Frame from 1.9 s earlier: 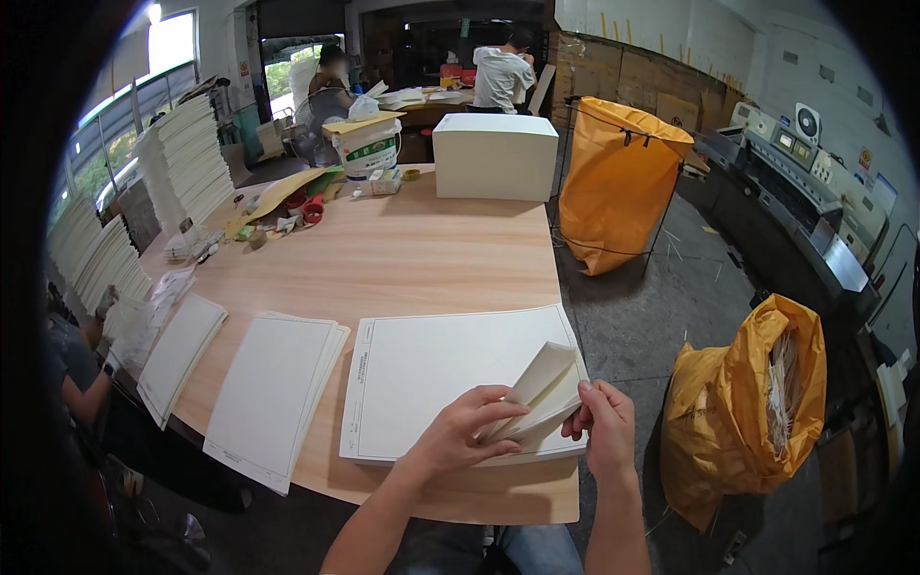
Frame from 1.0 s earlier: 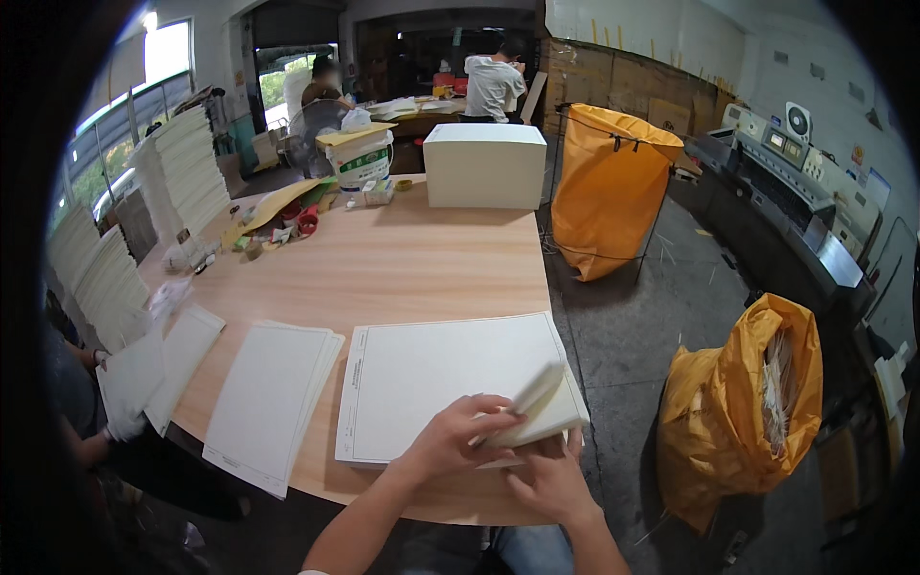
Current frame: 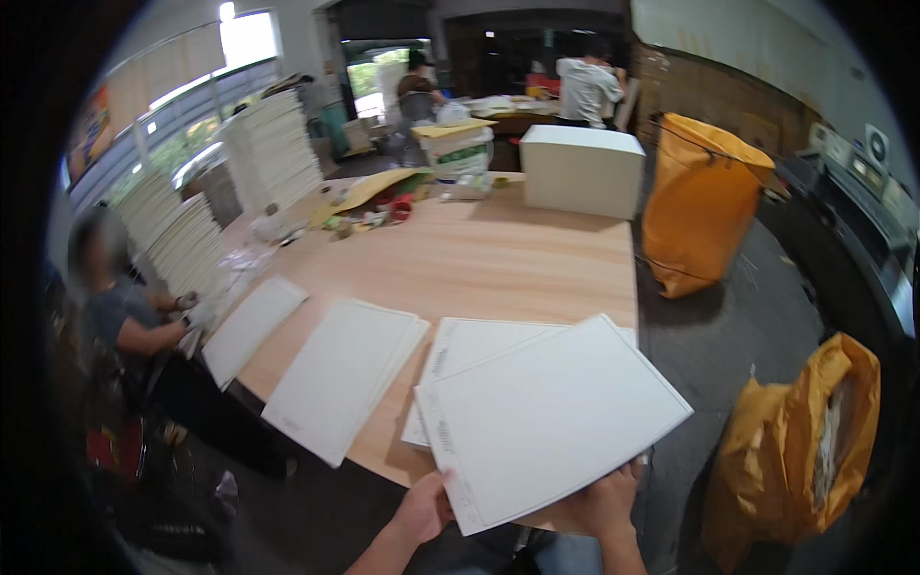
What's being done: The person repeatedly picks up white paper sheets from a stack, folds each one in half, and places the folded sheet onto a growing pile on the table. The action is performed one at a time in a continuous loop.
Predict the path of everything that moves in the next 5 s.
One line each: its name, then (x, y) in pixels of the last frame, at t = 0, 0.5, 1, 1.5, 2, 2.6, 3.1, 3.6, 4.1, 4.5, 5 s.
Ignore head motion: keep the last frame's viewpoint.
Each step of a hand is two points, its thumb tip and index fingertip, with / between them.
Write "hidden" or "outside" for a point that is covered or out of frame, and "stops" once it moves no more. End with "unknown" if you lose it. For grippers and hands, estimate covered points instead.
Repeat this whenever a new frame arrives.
batch of white printed sheets: (546, 421) (348, 334) (348, 362) stops
batch of white printed sheets: hidden (524, 388) (524, 388) (524, 388) (527, 384) (540, 383) (536, 385) (535, 384) (533, 385) (544, 384) (546, 395)
left hand: (444, 468)/(464, 467) (310, 418)/(314, 402) (317, 417)/(329, 415) (481, 427)/(486, 408) (570, 432)/(578, 424) (567, 455)/(582, 413) (567, 454)/(582, 421) (567, 458)/(584, 424) (566, 458)/(582, 428) (563, 465)/(591, 437) (424, 464)/(429, 456)
right hand: (568, 480)/(583, 457) (580, 467)/(588, 446) (584, 476)/(589, 441) (665, 454)/(667, 453) (646, 422)/(657, 447) (654, 407)/(647, 436) (647, 402)/(643, 433) (650, 398)/(643, 428) (649, 401)/(642, 431) (563, 477)/(577, 459) (560, 483)/(573, 466)

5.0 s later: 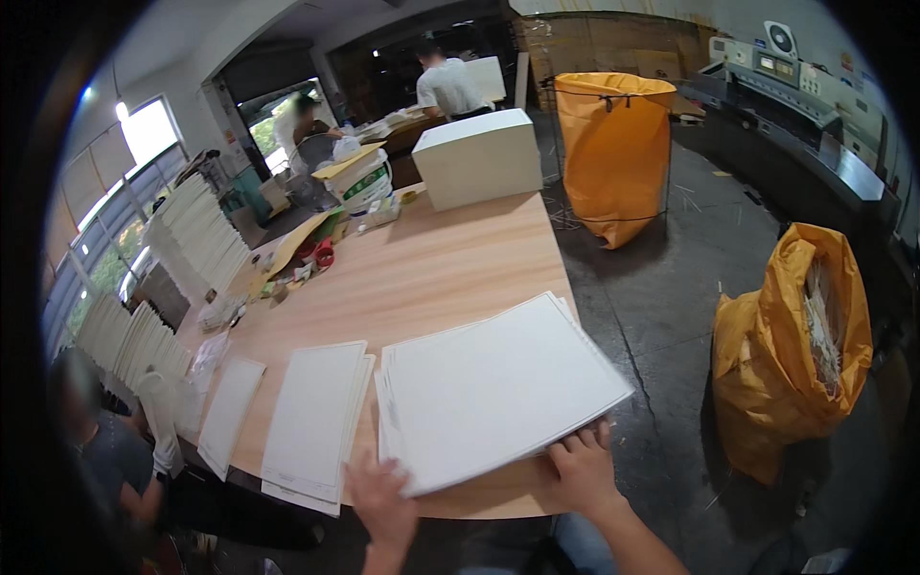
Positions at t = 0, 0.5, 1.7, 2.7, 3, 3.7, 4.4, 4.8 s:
batch of white printed sheets: (496, 388) (504, 411) (318, 425) (311, 420) stops
left hand: (409, 490)/(408, 481) (447, 489)/(461, 476) (307, 489)/(310, 479) (517, 418)/(521, 404) (523, 426)/(527, 407) (516, 420)/(521, 389) (526, 436)/(529, 404) (517, 423)/(527, 395)
right hand: (541, 465)/(547, 446) (551, 460)/(554, 434) (561, 455)/(552, 423) (603, 413)/(630, 426) (585, 374)/(599, 400) (574, 367)/(584, 395) stops

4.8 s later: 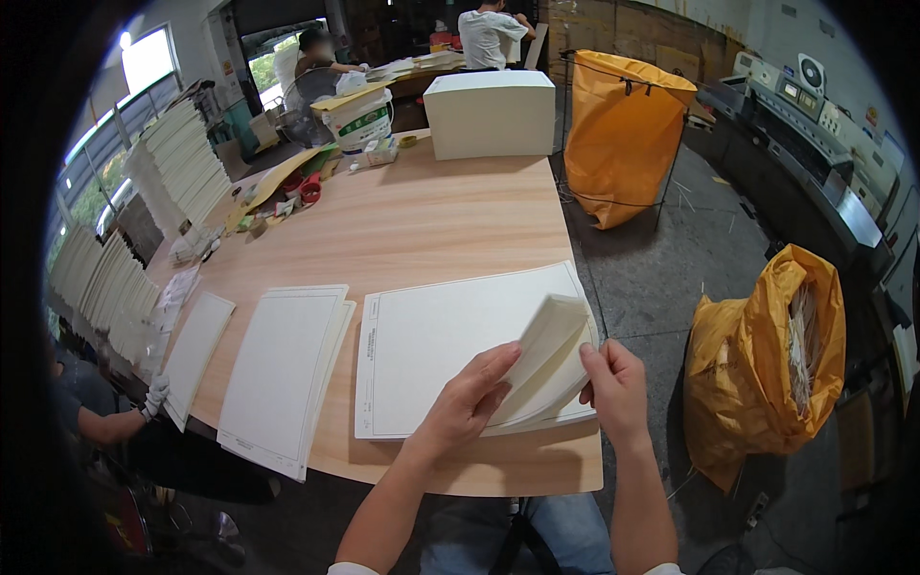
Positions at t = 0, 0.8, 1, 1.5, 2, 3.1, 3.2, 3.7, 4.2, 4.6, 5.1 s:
batch of white printed sheets: (463, 349) (477, 346) (477, 345) (488, 381) (382, 357) (277, 368) stops
left hand: (514, 396)/(530, 366) (513, 427)/(538, 403) (417, 418)/(431, 399) (398, 482)/(387, 466) (318, 461)/(324, 439) (467, 414)/(470, 402) (499, 384)/(503, 379) (523, 406)/(524, 377) (518, 399)/(521, 361) (524, 418)/(528, 378) (522, 418)/(533, 380)
right hand: (588, 342)/(594, 375) (520, 447)/(525, 417) (516, 443)/(527, 424) (527, 448)/(530, 425) (536, 437)/(534, 402) (610, 400)/(625, 412) (608, 399)/(627, 412) (592, 347)/(599, 375) (585, 346)/(592, 376) (596, 343)/(597, 375) (597, 340)/(593, 371)

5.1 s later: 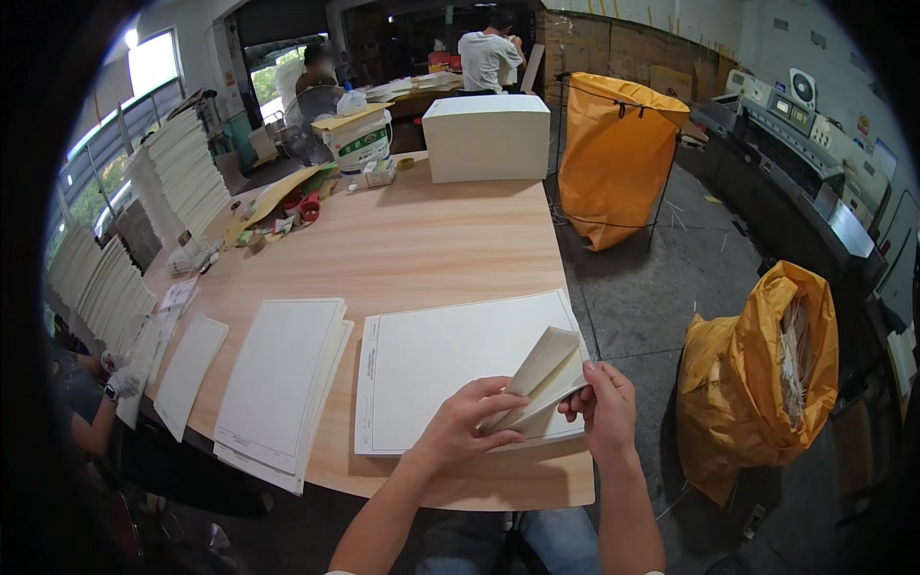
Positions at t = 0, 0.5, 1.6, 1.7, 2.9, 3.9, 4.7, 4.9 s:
batch of white printed sheets: (463, 369) (463, 369) (476, 371) (476, 371) (390, 389) (277, 383) stops
left hand: (516, 435)/(527, 399) (515, 431)/(527, 403) (506, 448)/(536, 420) (495, 447)/(525, 419) (342, 486)/(345, 466) (362, 494)/(356, 479) (503, 421)/(509, 401) (514, 439)/(513, 397)
right hand: (589, 360)/(585, 390) (589, 363)/(586, 389) (517, 459)/(522, 436) (516, 459)/(522, 437) (534, 455)/(531, 419) (611, 421)/(616, 428) (568, 377)/(583, 403) (587, 367)/(589, 396)

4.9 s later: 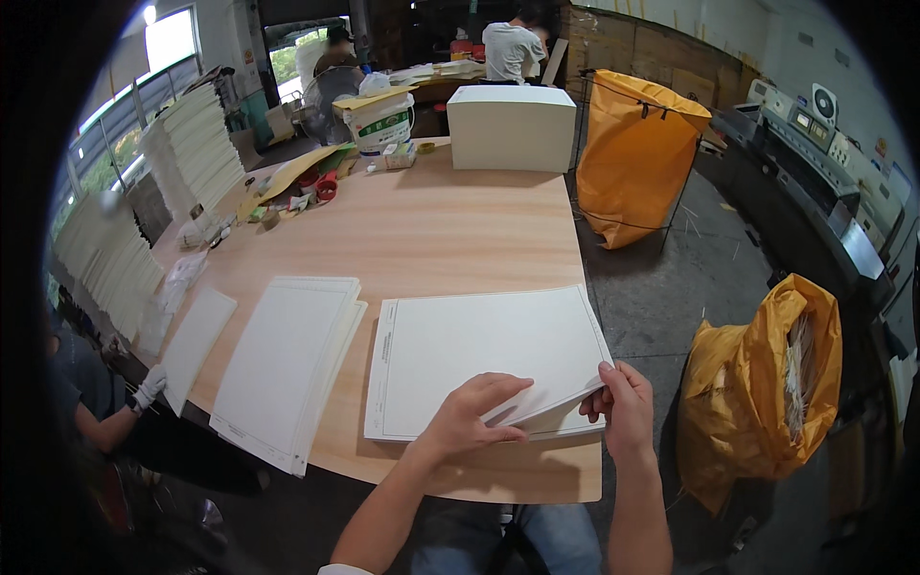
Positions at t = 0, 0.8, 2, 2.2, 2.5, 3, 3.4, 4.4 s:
batch of white printed sheets: (486, 359) (479, 360) (480, 357) (479, 357) (490, 358) (497, 373) (499, 395) (280, 348)
left hand: (525, 431)/(526, 388) (526, 431)/(528, 389) (523, 429)/(536, 389) (520, 430)/(529, 389) (523, 436)/(543, 400) (385, 463)/(393, 451) (415, 466)/(438, 465) (257, 417)/(268, 413)
right hand: (603, 363)/(603, 392) (597, 357)/(601, 387) (600, 357)/(601, 388) (606, 377)/(597, 405) (530, 457)/(537, 429) (531, 458)/(539, 437) (537, 459)/(542, 427) (545, 451)/(547, 414)

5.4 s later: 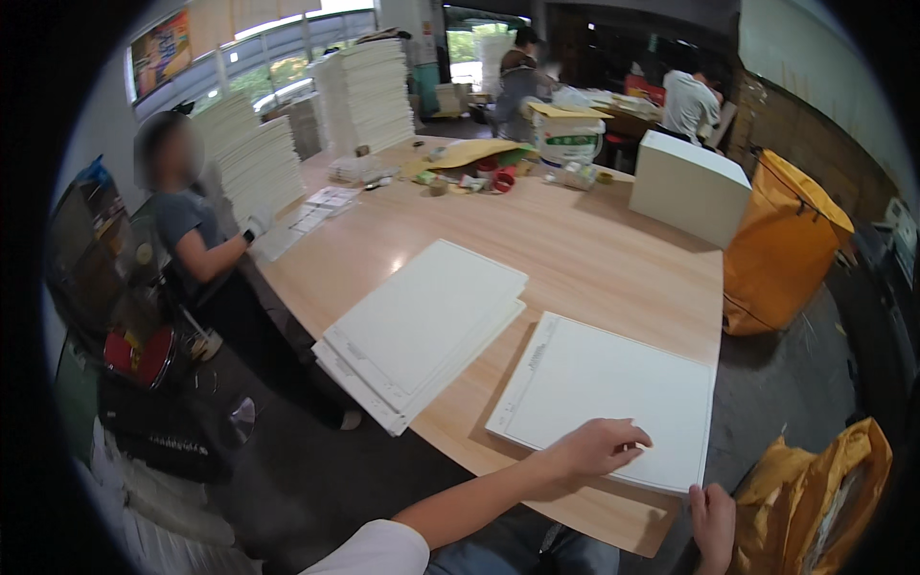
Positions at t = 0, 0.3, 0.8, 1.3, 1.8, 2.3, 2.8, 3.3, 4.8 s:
batch of white printed sheets: (611, 395) (612, 397) (620, 398) (617, 398) (615, 397) (617, 397) (615, 396) (608, 401) (411, 330)
left hand: (637, 452)/(646, 443) (629, 451)/(642, 441) (625, 471)/(650, 435) (630, 475)/(652, 438) (627, 465)/(654, 441) (627, 469)/(654, 442) (620, 477)/(652, 452) (484, 418)/(496, 413) (366, 382)/(374, 378)
right hand: (698, 487)/(704, 504) (707, 449)/(702, 472) (714, 440)/(704, 467) (710, 436)/(705, 463) (713, 433)/(702, 458) (713, 434)/(702, 459) (637, 485)/(652, 477) (606, 496)/(621, 486) (618, 498)/(639, 466)

